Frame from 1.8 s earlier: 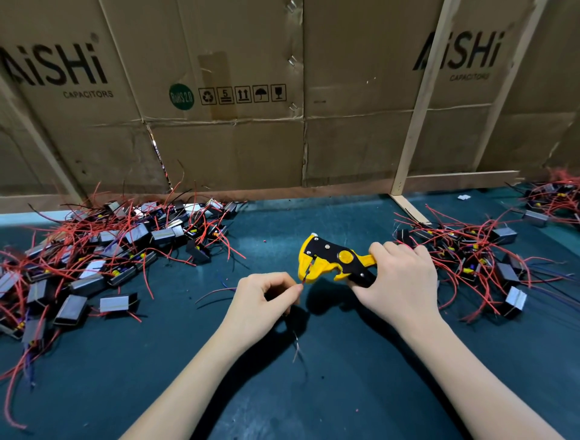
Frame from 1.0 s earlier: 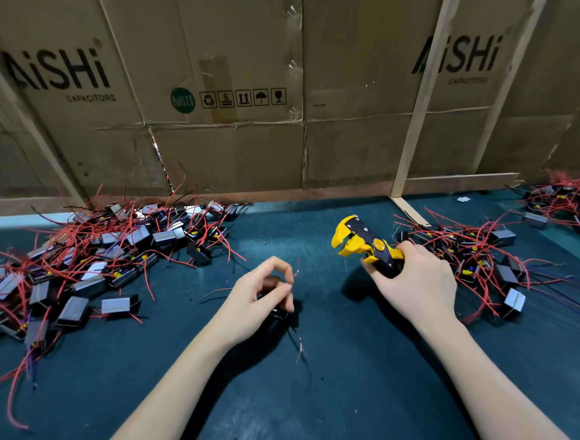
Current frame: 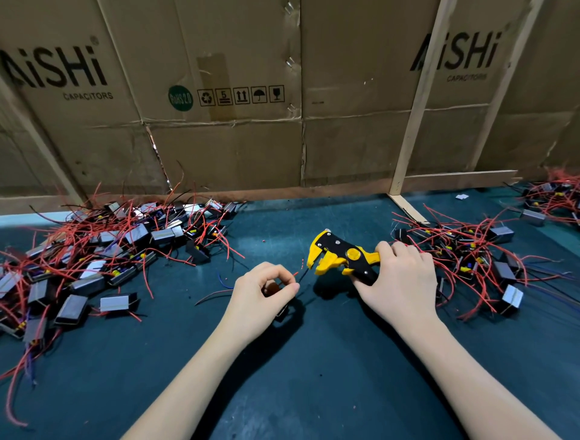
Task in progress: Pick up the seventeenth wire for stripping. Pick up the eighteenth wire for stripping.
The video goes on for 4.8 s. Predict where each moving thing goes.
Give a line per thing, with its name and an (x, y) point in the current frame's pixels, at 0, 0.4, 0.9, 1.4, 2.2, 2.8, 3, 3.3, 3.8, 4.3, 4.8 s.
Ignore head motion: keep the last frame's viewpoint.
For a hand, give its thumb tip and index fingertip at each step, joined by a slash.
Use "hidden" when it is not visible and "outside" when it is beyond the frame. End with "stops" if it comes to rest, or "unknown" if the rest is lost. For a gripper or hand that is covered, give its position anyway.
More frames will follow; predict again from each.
yellow and black wire stripper: (345, 256) (341, 260) (338, 262) (340, 264) (355, 249) (358, 262) (362, 258) (363, 241) (375, 239) (364, 243) (359, 244)
small black module with wires: (276, 299) (275, 295) (276, 297) (273, 293) (344, 278) (384, 266) (400, 261) (417, 255) stops
small black module with wires: (198, 254) (198, 254) (198, 254) (198, 254) (198, 254) (198, 254) (198, 255) (209, 261) (247, 266) (260, 294) (273, 298)
left hand: (296, 288)/(291, 294) (297, 291)/(292, 297) (300, 293)/(294, 299) (301, 294)/(294, 301) (304, 300)/(304, 268) (201, 266)/(198, 239) (200, 265)/(191, 240) (217, 273)/(206, 259) (243, 272)/(247, 268) (256, 287)/(270, 277) (266, 286)/(274, 282)
right hand: (355, 278)/(384, 265) (354, 278)/(379, 266) (353, 280)/(378, 275) (357, 288)/(381, 277) (347, 271)/(365, 259) (354, 281)/(381, 279) (356, 276)/(385, 275) (345, 258)/(359, 272) (359, 252)/(361, 264) (353, 258)/(353, 273) (344, 262)/(353, 278)

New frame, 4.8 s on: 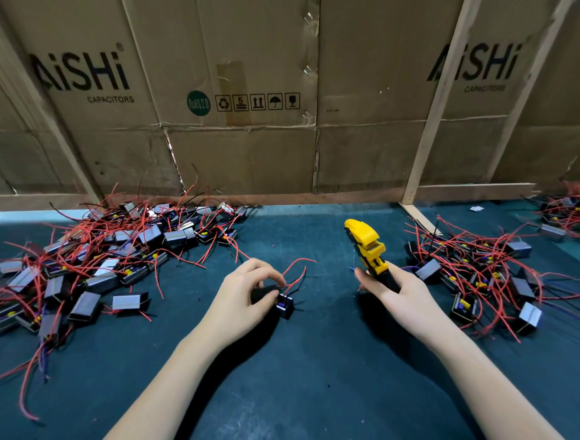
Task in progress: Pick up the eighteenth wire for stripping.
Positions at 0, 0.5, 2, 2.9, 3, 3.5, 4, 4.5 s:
yellow and black wire stripper: (371, 253) (349, 272) (341, 276) (349, 274) (345, 275) (338, 278) (352, 266) (370, 251)
small black module with wires: (284, 305) (276, 299) (281, 300) (297, 315) (297, 314) (296, 314) (297, 318) (337, 299)
left hand: (276, 292)/(284, 288) (298, 297)/(300, 299) (304, 295)/(305, 302) (301, 299)/(300, 299) (302, 299)/(300, 299) (302, 300)/(301, 300) (304, 297)/(305, 301) (313, 310)/(320, 270)
right hand: (356, 271)/(363, 287) (354, 292)/(381, 272) (354, 292)/(379, 285) (363, 293)/(389, 280) (358, 293)/(384, 280) (354, 296)/(378, 291) (363, 286)/(389, 274) (370, 270)/(396, 265)

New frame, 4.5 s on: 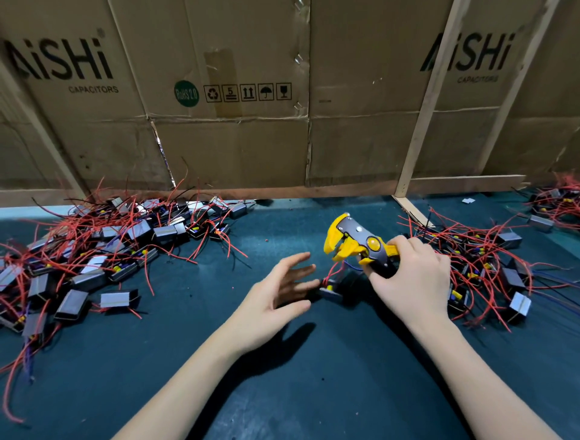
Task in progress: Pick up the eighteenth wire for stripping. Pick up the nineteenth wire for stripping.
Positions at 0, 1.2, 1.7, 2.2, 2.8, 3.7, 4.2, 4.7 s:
yellow and black wire stripper: (363, 244) (395, 236) (374, 247) (353, 258) (335, 267) (344, 258) (345, 264) (340, 265)
small black module with wires: hidden (240, 264) (250, 284) (253, 288) (282, 311) (279, 312) (277, 305) (286, 305)
left hand: (307, 304)/(313, 263) (275, 285)/(278, 304) (252, 279)/(261, 287) (272, 283)/(274, 287) (297, 289)/(301, 304) (285, 294)/(295, 288) (293, 289)/(294, 303) (298, 283)/(302, 296)
right hand: (363, 263)/(389, 257) (363, 246)/(375, 255) (354, 266)/(341, 272) (352, 275)/(376, 272) (350, 289)/(375, 272) (354, 283)/(383, 269) (356, 287)/(382, 266) (351, 284)/(377, 265)

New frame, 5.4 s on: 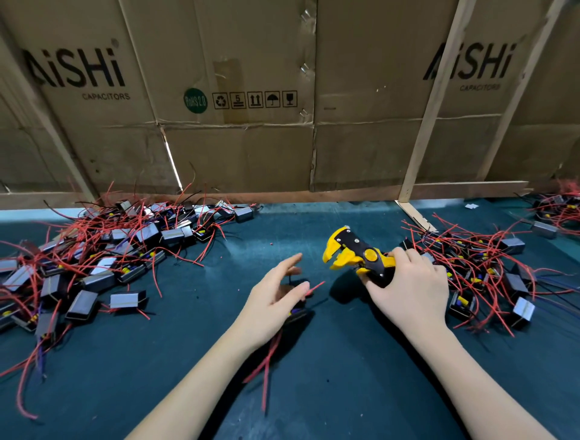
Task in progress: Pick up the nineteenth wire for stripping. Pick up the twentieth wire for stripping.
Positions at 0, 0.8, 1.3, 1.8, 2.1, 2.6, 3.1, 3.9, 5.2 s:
yellow and black wire stripper: (362, 254) (328, 300) (369, 260) (380, 248) (379, 258) (379, 259) (377, 261) (352, 263) (338, 273)
small black module with wires: (295, 307) (378, 276) (432, 256) stops
small black module with wires: hidden hidden hidden (221, 231) (248, 259) (257, 271) (257, 274) (296, 311) (295, 329)
left hand: (309, 288)/(309, 261) (223, 270)/(211, 256) (226, 268)/(213, 255) (236, 272)/(235, 271) (286, 296)/(272, 304) (263, 284)/(262, 263) (256, 272)/(248, 268) (297, 299)/(294, 301) (303, 310)/(300, 318)
right hand: (363, 275)/(392, 270) (325, 317)/(335, 292) (361, 276)/(378, 271) (366, 262)/(384, 272) (363, 273)/(364, 296) (357, 287)/(350, 287) (369, 289)/(356, 289) (355, 278)/(379, 266) (348, 287)/(380, 284)

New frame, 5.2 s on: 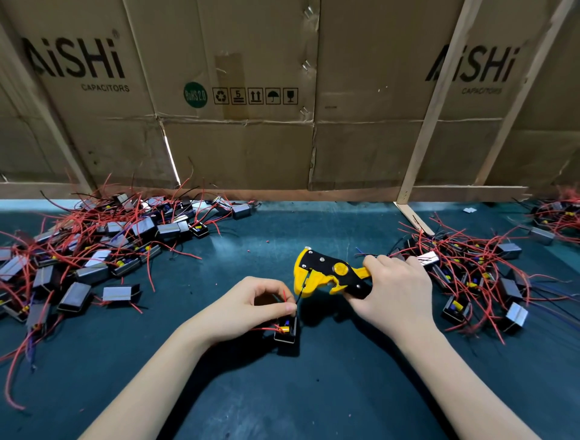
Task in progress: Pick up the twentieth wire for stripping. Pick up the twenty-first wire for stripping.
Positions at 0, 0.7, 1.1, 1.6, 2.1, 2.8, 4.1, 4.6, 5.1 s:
yellow and black wire stripper: (333, 273) (349, 260) (335, 271) (329, 277) (350, 255) (302, 319) (380, 245) (368, 251) (359, 257)
small black module with wires: (286, 327) (291, 327) (279, 328) (278, 326) (315, 306) hidden hidden hidden hidden
small black module with wires: (120, 294) (120, 294) (120, 294) (120, 294) (120, 294) hidden (293, 322) (307, 325) (295, 308)
left hand: (296, 308)/(292, 317) (292, 303)/(295, 309) (295, 301)/(290, 315) (294, 301)/(290, 314) (282, 284)/(288, 259) (158, 276)/(135, 285) (285, 304)/(263, 303) (307, 308)/(295, 319) (303, 290)/(308, 302)
right hand: (342, 287)/(374, 285) (354, 277)/(387, 267) (348, 283)/(375, 270) (343, 296)/(369, 287) (361, 277)/(386, 262) (318, 329)/(322, 305) (376, 260)/(396, 253) (371, 267)/(391, 256) (368, 275)/(391, 266)

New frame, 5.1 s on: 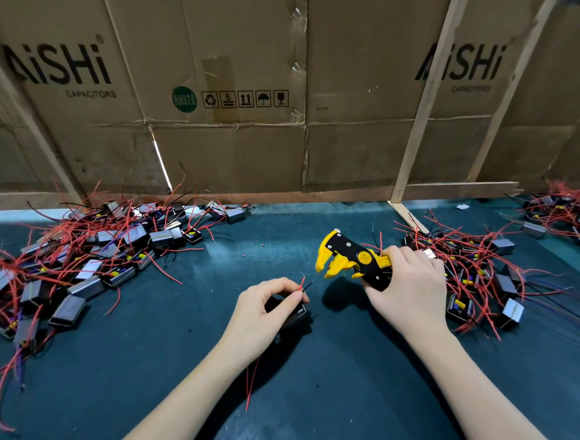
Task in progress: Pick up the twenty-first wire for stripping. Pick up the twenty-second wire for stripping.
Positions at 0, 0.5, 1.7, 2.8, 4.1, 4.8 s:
yellow and black wire stripper: (355, 259) (337, 268) (332, 278) (358, 253) (349, 263) (341, 259)
small black module with wires: (292, 314) (287, 314) (289, 321) (305, 325) hidden hidden
small black module with wires: (143, 259) (143, 259) (143, 259) (143, 259) (271, 294) (284, 300)
left hand: (300, 294)/(305, 306) (296, 289)/(301, 301) (300, 302)/(304, 319) (302, 307)/(300, 283) (278, 298)/(278, 291) (260, 272)/(229, 299)
right hand: (365, 276)/(387, 266) (348, 291)/(370, 275) (345, 293)/(368, 278) (352, 276)/(373, 270) (353, 280)/(368, 264) (327, 275)/(344, 288)

